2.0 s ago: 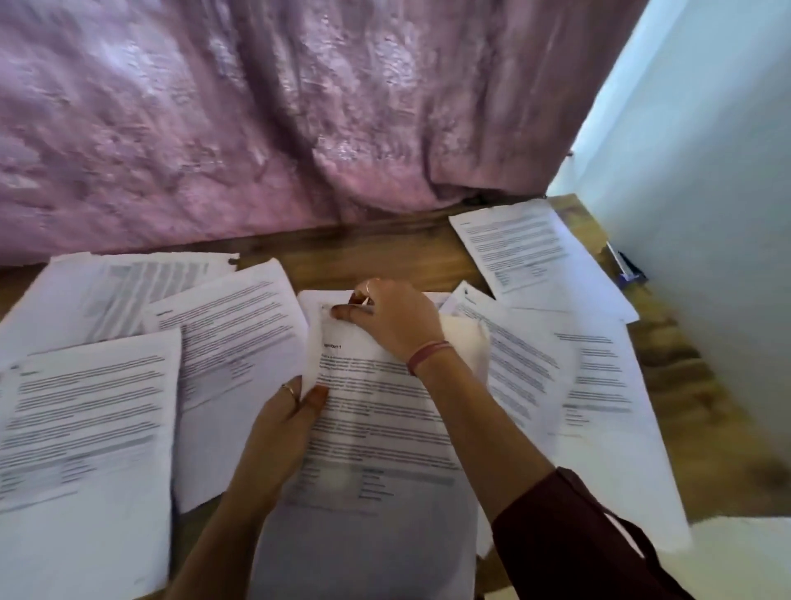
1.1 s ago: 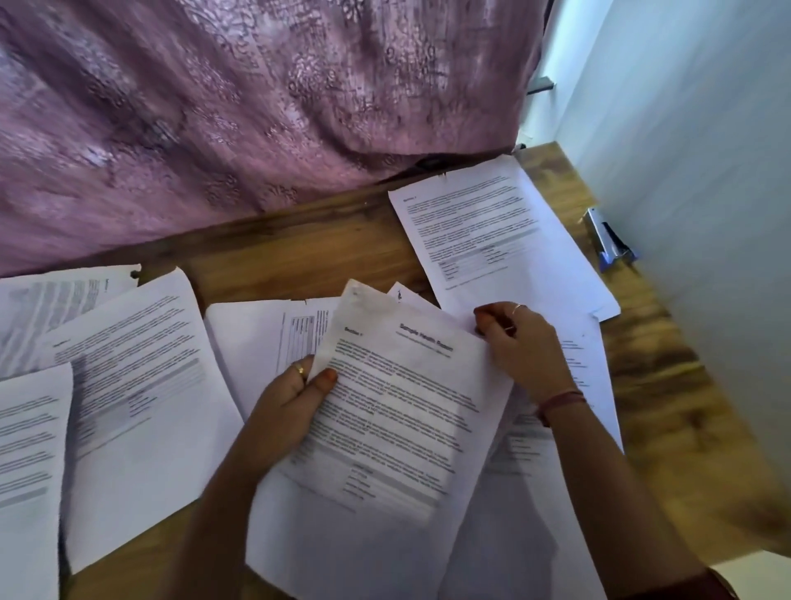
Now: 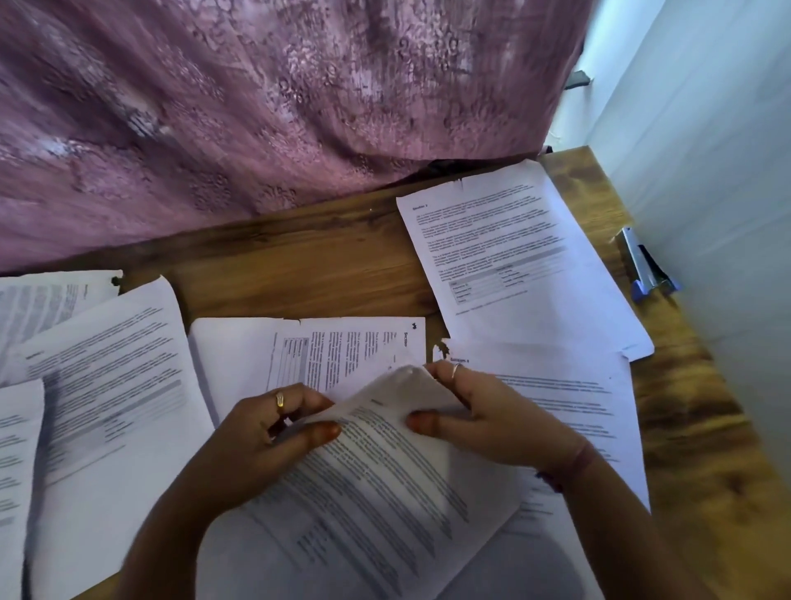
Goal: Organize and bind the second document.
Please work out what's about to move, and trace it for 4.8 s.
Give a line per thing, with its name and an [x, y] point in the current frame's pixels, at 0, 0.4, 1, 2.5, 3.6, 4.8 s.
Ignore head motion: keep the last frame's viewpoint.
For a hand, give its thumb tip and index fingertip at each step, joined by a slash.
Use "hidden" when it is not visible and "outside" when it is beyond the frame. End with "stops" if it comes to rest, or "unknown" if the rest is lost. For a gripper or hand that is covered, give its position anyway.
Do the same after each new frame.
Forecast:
Sample Health Report paper stack: [358, 507] [360, 524] [368, 521] [362, 510] outside outside
printed sheet with section heading: [15, 482] [15, 482] [15, 482] [15, 482] [15, 482] [94, 407]
left hand: [329, 426]/[340, 416] [357, 444]/[351, 402] [360, 428]/[362, 432] [348, 435]/[362, 430] outside outside
right hand: [407, 417]/[404, 391] [368, 444]/[386, 431] [381, 429]/[389, 412] [363, 403]/[369, 398] outside/[57, 403] [9, 404]/[17, 391]

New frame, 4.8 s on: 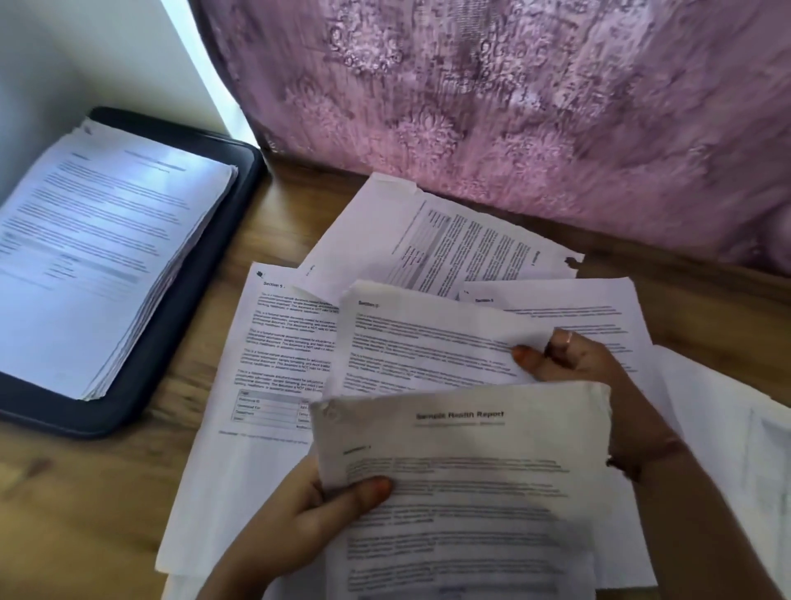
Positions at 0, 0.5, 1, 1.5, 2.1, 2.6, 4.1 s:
Sample Health Report paper stack: [463, 520] [469, 492] [511, 524] [676, 585] [759, 573] [785, 574] outside
printed sheet with section heading: [433, 353] [411, 335] hidden hidden hidden hidden hidden
printed sheet with notched edge: [739, 452] [739, 452] [739, 452] [739, 452] [739, 452] outside hidden
left hand: [384, 482]/[402, 440] [389, 416]/[385, 421] [414, 419]/[405, 422] [594, 467]/[562, 420] [746, 432]/[712, 408] outside outside
right hand: [516, 354]/[503, 337] [549, 364]/[526, 353] [644, 417]/[575, 390] [758, 543]/[738, 500] outside outside outside

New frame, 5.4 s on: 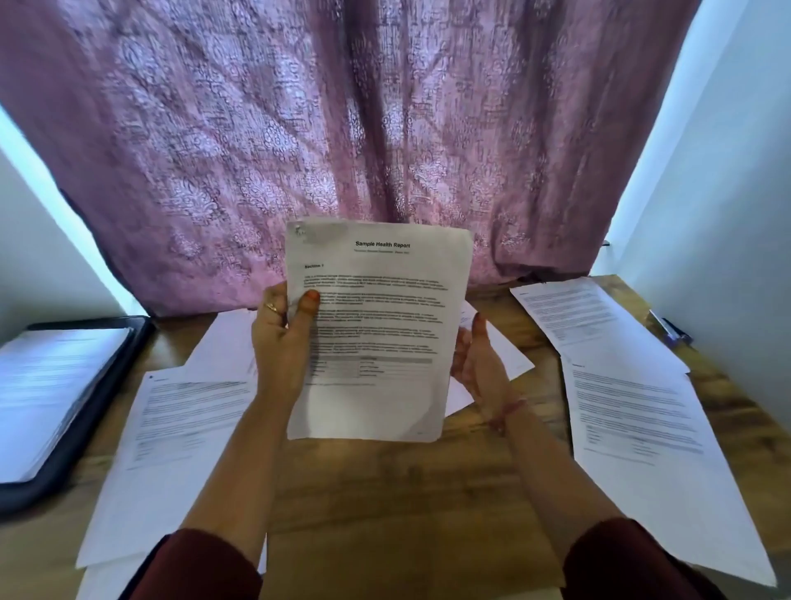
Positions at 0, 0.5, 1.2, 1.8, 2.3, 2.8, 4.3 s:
Sample Health Report paper stack: [374, 332] [380, 362] [370, 355] [390, 476] [387, 482] [392, 475] [385, 457]
left hand: [313, 296]/[309, 289] [318, 342]/[275, 319] [337, 351]/[328, 336] [349, 454]/[347, 465] [324, 471]/[313, 468] [333, 475]/[318, 472] [328, 439]/[331, 457]
right hand: [468, 314]/[433, 326] [420, 356]/[426, 337] [394, 359]/[399, 334] [408, 446]/[428, 438] [425, 421]/[446, 396] [418, 381]/[418, 370] [415, 382]/[419, 369]

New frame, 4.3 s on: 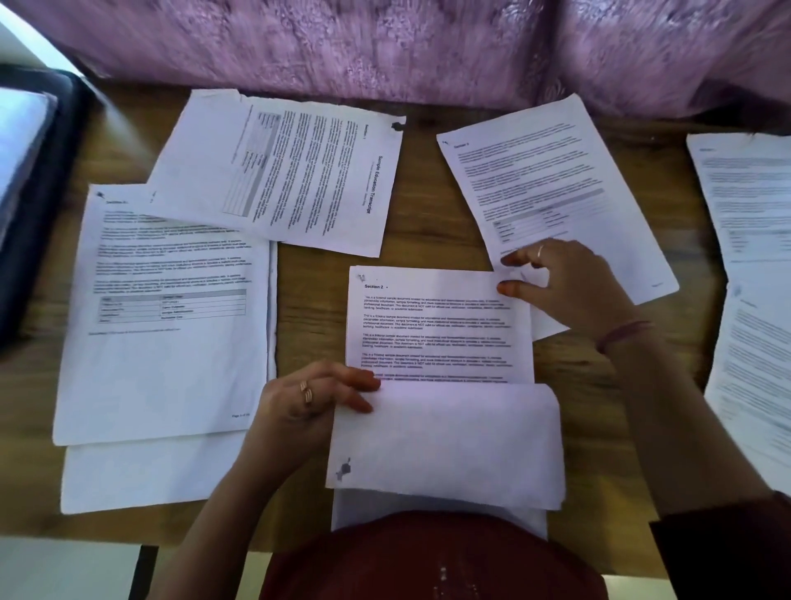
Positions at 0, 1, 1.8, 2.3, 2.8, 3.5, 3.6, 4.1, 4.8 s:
Sample Health Report paper stack: [441, 402] [442, 397] [445, 396] [444, 395] [442, 395] [444, 396] [443, 395] [440, 397] [471, 321]
left hand: [366, 389]/[367, 401] [360, 390]/[338, 379] [352, 379]/[358, 369] [357, 384]/[356, 386] [355, 391]/[346, 376] [356, 392]/[370, 362] [347, 389]/[361, 361] [362, 329]/[330, 294] [370, 301]/[332, 282]
right hand: [497, 285]/[505, 260] [490, 294]/[497, 271] [514, 318]/[503, 320] [508, 282]/[511, 269] [496, 288]/[503, 269] [523, 277]/[516, 264] [510, 289]/[510, 265] [541, 313]/[506, 313] [561, 307]/[575, 270]

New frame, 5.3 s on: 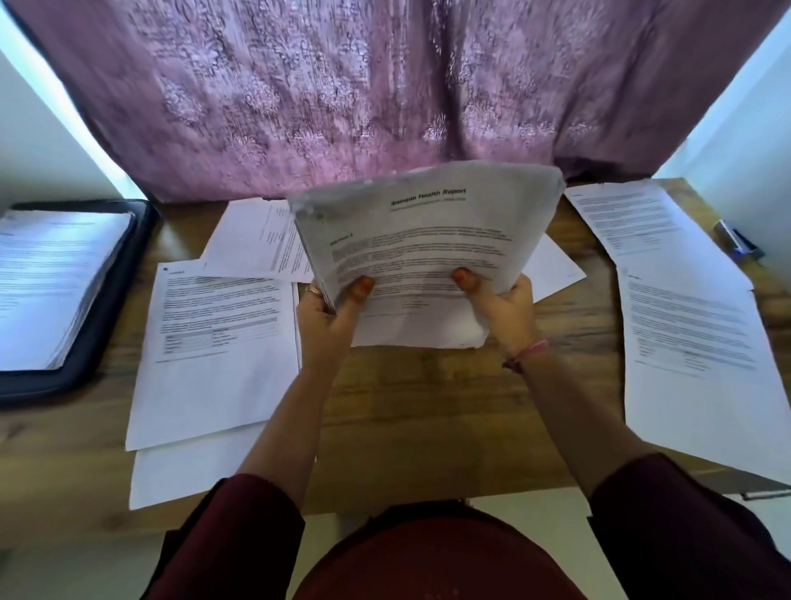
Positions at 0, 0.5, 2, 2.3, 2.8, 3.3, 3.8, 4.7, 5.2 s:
Sample Health Report paper stack: [420, 260] [496, 305] [620, 345] [634, 340] [587, 332] [459, 360] [444, 359] stops
blue and silver stapler: [738, 240] [738, 240] [738, 220] [700, 197] [615, 201] [453, 240] [407, 243] [398, 246] [396, 245]
left hand: [365, 277]/[355, 254] [452, 288]/[453, 287] [565, 262]/[558, 262] [570, 255]/[575, 256] [524, 254]/[535, 247] [404, 280]/[410, 276] [389, 289]/[392, 284] [404, 284]/[396, 295] [406, 290]/[395, 299]
right hand: [457, 271]/[464, 250] [527, 277]/[528, 269] [737, 224]/[743, 227] [663, 210]/[657, 207] [582, 219]/[573, 205] [447, 261]/[446, 243] [410, 260]/[407, 250] [400, 271]/[393, 260] [393, 287]/[390, 275]

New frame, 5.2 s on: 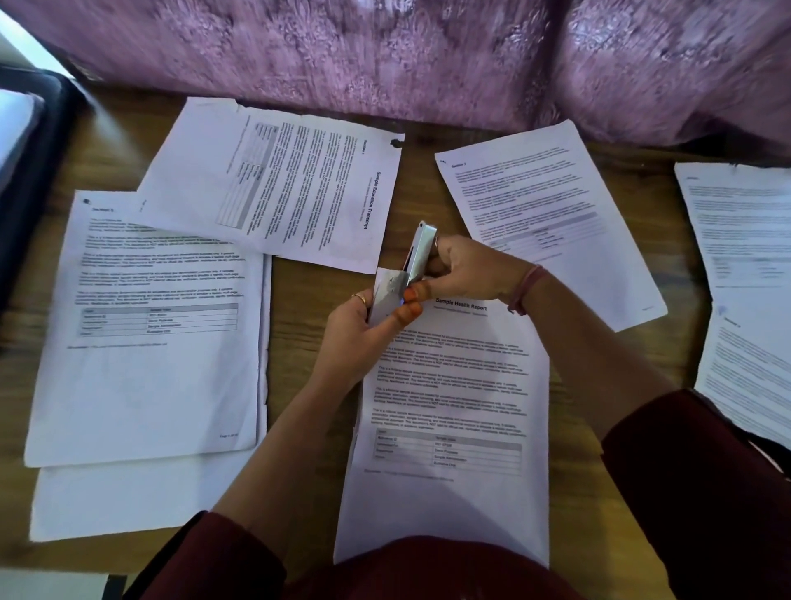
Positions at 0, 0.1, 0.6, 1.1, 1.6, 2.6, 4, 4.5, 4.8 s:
Sample Health Report paper stack: [447, 414] [446, 413] [445, 404] [445, 403] [444, 419] [712, 432] [270, 437] outside outside
blue and silver stapler: [417, 260] [416, 260] [413, 259] [413, 257] [492, 213] outside hidden hidden hidden
left hand: [419, 312]/[403, 305] [422, 309]/[404, 306] [420, 293]/[405, 301] [412, 310]/[401, 303] [373, 375]/[385, 372] [651, 357]/[645, 345] [125, 409]/[148, 412] outside outside
right hand: [402, 298]/[401, 275] [405, 296]/[402, 272] [409, 289]/[409, 269] [399, 289]/[397, 270] [463, 228]/[473, 214] outside [345, 411]/[338, 397] [62, 302]/[39, 302] outside

